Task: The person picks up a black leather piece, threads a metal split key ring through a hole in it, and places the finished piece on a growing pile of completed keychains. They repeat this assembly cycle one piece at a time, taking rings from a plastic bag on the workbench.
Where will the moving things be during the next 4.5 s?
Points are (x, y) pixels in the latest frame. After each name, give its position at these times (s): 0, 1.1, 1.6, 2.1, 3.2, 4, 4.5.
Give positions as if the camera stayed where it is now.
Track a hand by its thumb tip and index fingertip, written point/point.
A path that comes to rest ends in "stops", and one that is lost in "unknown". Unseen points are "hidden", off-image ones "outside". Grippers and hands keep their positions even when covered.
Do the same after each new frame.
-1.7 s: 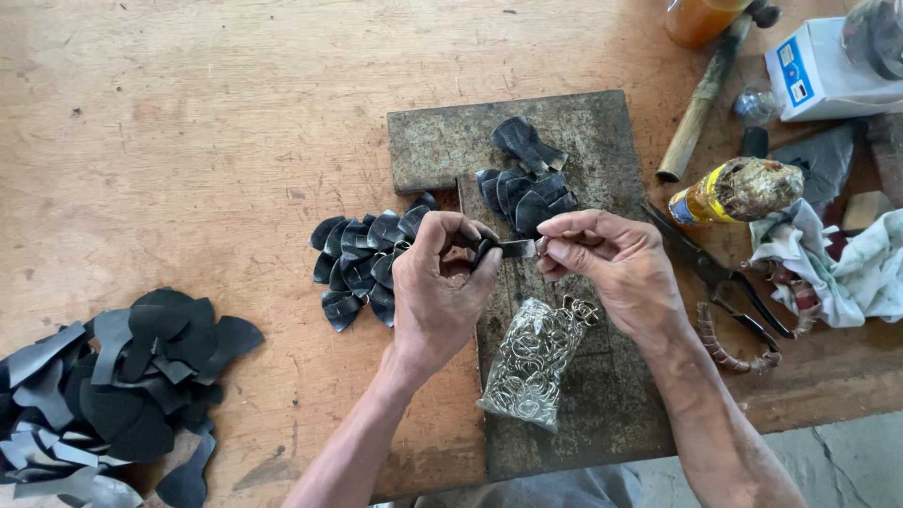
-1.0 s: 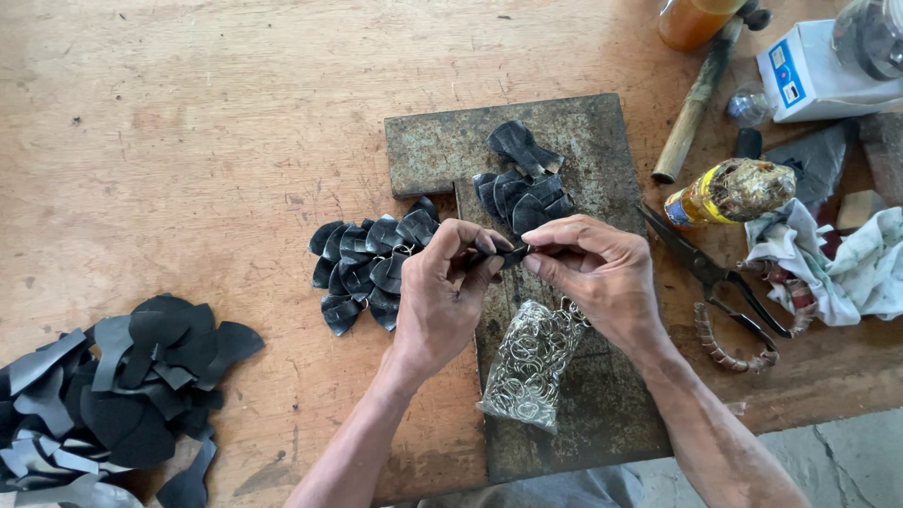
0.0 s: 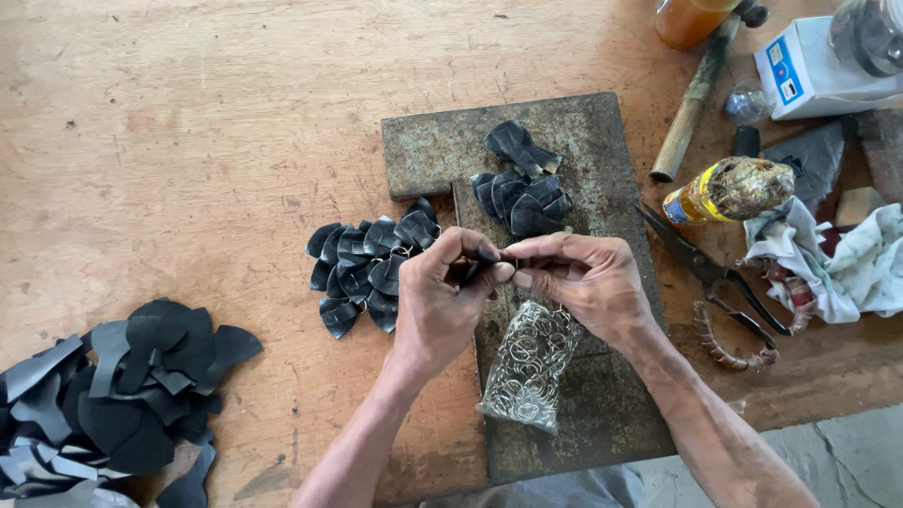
black leather piece: (483, 262) (501, 270) (507, 254) (505, 259) (502, 249) (504, 245) (511, 251)
metal key ring: (509, 260) (525, 260) (514, 254) (522, 262) (519, 253) (524, 251) (537, 249)
left hand: (508, 268)/(495, 257) (507, 286)/(502, 257) (510, 276)/(509, 240) (514, 272)/(494, 251) (498, 259)/(498, 249) (507, 268)/(504, 255) (503, 276)/(513, 249)
right hand: (520, 281)/(515, 252) (534, 265)/(535, 249) (544, 254)/(547, 238) (535, 270)/(532, 253) (526, 259)/(528, 252) (525, 260)/(517, 235) (533, 261)/(526, 242)

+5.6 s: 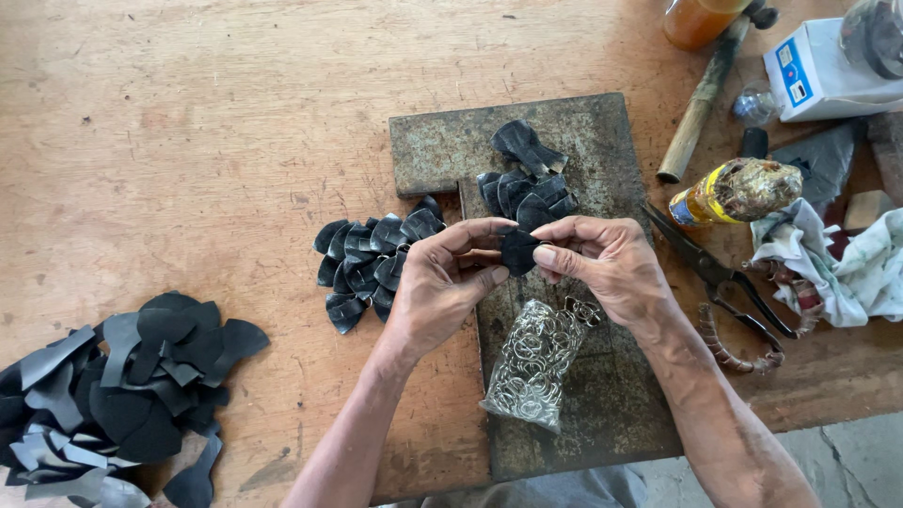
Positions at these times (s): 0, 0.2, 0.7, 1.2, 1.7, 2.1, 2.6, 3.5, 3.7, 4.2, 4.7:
metal key ring: hidden hidden hidden (547, 246) (553, 246) (555, 249) hidden hidden (547, 247) (527, 243) (532, 250)
left hand: (508, 275)/(512, 227) (508, 274)/(512, 225) (506, 273)/(513, 225) (512, 274)/(517, 225) (517, 276)/(523, 225) (520, 277)/(524, 228) (519, 277)/(525, 222) (526, 259)/(529, 241) (521, 260)/(524, 247) (514, 259)/(511, 249) (513, 261)/(510, 249)
right hand: (542, 256)/(533, 239) (541, 257)/(532, 239) (541, 252)/(534, 237) (546, 256)/(542, 239) (553, 258)/(549, 240) (552, 260)/(551, 246) (554, 251)/(550, 241) (544, 256)/(543, 240) (539, 261)/(535, 245) (536, 253)/(539, 245) (542, 254)/(540, 254)

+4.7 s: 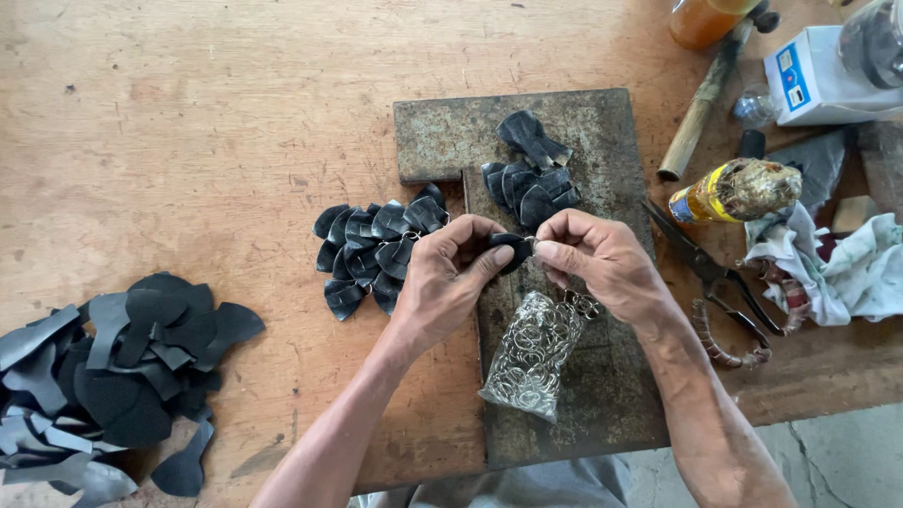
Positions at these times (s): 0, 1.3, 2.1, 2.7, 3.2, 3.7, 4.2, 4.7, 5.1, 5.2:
black leather piece: (509, 251) (499, 247) (508, 257) hidden hidden (409, 222) stops
metal key ring: (531, 243) hidden hidden hidden hidden (419, 241) stops
black leather piece: (540, 205) (540, 205) (540, 205) (540, 205) (540, 205) (546, 213) (533, 217) (521, 242) (505, 256) (505, 257)
metal key ring: hidden hidden hidden hidden (563, 256) (557, 224) (568, 210) (547, 234) (537, 253) (535, 248)
left hand: (511, 253)/(507, 241) (486, 253)/(491, 243) (484, 263)/(503, 248) (407, 234)/(418, 188) (378, 236)/(385, 205) (529, 208)/(529, 170) (512, 224)/(517, 198) (511, 255)/(513, 226) (519, 261)/(505, 248) (519, 259)/(505, 247)
right hand: (539, 247)/(536, 248) (514, 258)/(510, 248) (523, 259)/(519, 245) (571, 273)/(582, 264) (567, 251)/(575, 247) (563, 224)/(576, 220) (583, 213)/(593, 214) (558, 236)/(557, 232) (544, 267)/(546, 243) (543, 266)/(540, 232)

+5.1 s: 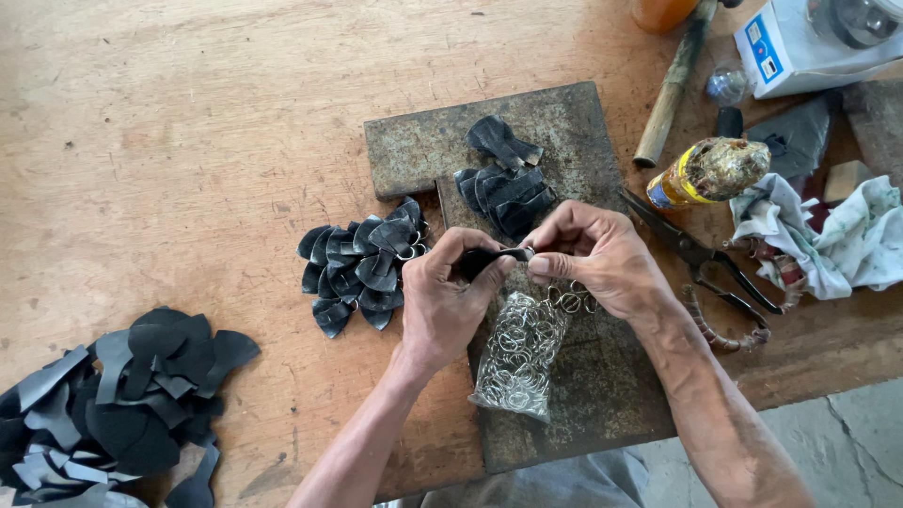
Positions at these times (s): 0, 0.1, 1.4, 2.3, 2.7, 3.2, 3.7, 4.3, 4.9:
black leather piece: (488, 260) (488, 260) (505, 264) (497, 259) (500, 250) (505, 252) (509, 241) (512, 244) (516, 244)
metal key ring: (529, 253) (526, 247) (524, 260) (532, 250) (511, 251) (526, 255) (528, 244) (536, 245) (541, 235)
left hand: (509, 263)/(494, 250) (509, 261)/(493, 250) (530, 283)/(524, 240) (505, 271)/(504, 243) (509, 266)/(507, 240) (521, 269)/(493, 238) (516, 257)/(512, 249) (521, 271)/(514, 259) (498, 250)/(489, 215)
right hand: (537, 266)/(537, 242) (536, 265)/(530, 231) (534, 266)/(531, 249) (542, 254)/(541, 238) (550, 248)/(544, 225) (541, 271)/(532, 244) (537, 253)/(536, 236) (538, 258)/(531, 238) (545, 245)/(537, 234)

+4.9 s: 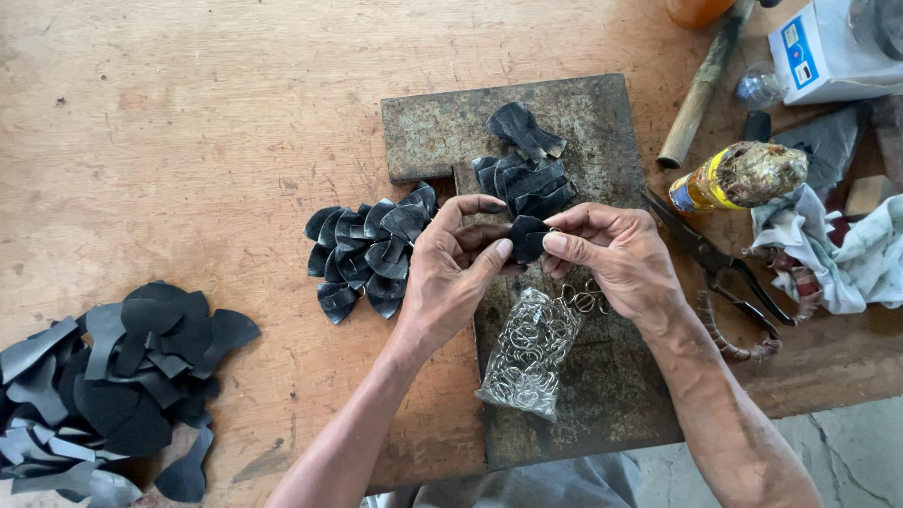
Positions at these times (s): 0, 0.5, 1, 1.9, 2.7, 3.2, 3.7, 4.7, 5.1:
black leather piece: (526, 238) (528, 238) (530, 236) (530, 235) (523, 247) (513, 245) (512, 255) (497, 281) (465, 255)
metal key ring: (552, 230) hidden hidden hidden (547, 244) (533, 238) (534, 249) (495, 248) (478, 248)
left hand: (507, 243)/(500, 207) (510, 243)/(503, 207) (493, 222)/(503, 208) (500, 226)/(522, 223) (520, 253)/(522, 245) (524, 262)/(517, 243) (512, 262)/(514, 252) (508, 278)/(511, 282) (460, 251)/(467, 242)
right hand: (554, 241)/(547, 229) (553, 240)/(547, 226) (553, 239)/(550, 224) (554, 235)/(548, 222) (546, 256)/(540, 235) (526, 250)/(526, 233) (529, 262)/(544, 259) (525, 273)/(524, 267) (564, 252)/(556, 222)

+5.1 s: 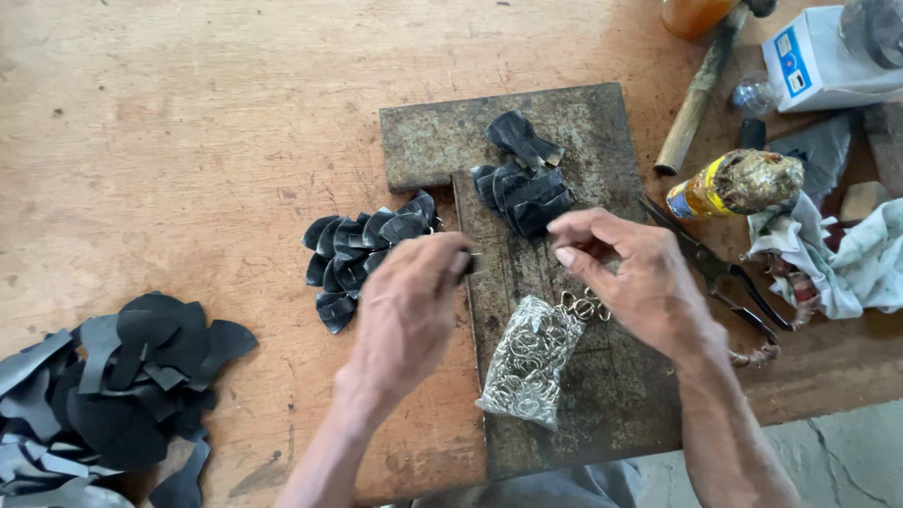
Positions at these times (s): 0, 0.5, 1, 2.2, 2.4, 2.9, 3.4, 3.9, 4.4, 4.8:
black leather piece: (464, 262) (360, 225) stops
metal key ring: (477, 255) hidden hidden (369, 204) stops
black leather piece: (542, 213) (542, 213) (542, 213) (544, 211) (532, 220) (511, 248) (514, 259) (520, 248) (526, 254) (537, 249)
metal key ring: hidden hidden hidden (583, 223) (583, 226) (556, 241) (546, 251) (546, 252) (538, 258) (534, 254)
left hand: (459, 258)/(466, 249) (482, 234)/(483, 209) (469, 197)/(457, 163) (527, 226)/(524, 217) (523, 230)/(513, 223) (516, 256)/(516, 237) (521, 266)/(524, 245) (515, 256)/(517, 234) (531, 264)/(527, 243) (522, 258)/(519, 234)
right hand: (563, 258)/(554, 229) (557, 278)/(575, 270) (550, 285)/(575, 273) (583, 224)/(584, 215) (587, 222)/(585, 210) (572, 243)/(563, 223) (550, 266)/(548, 241) (559, 264)/(549, 240) (548, 273)/(545, 246) (545, 275)/(543, 234)

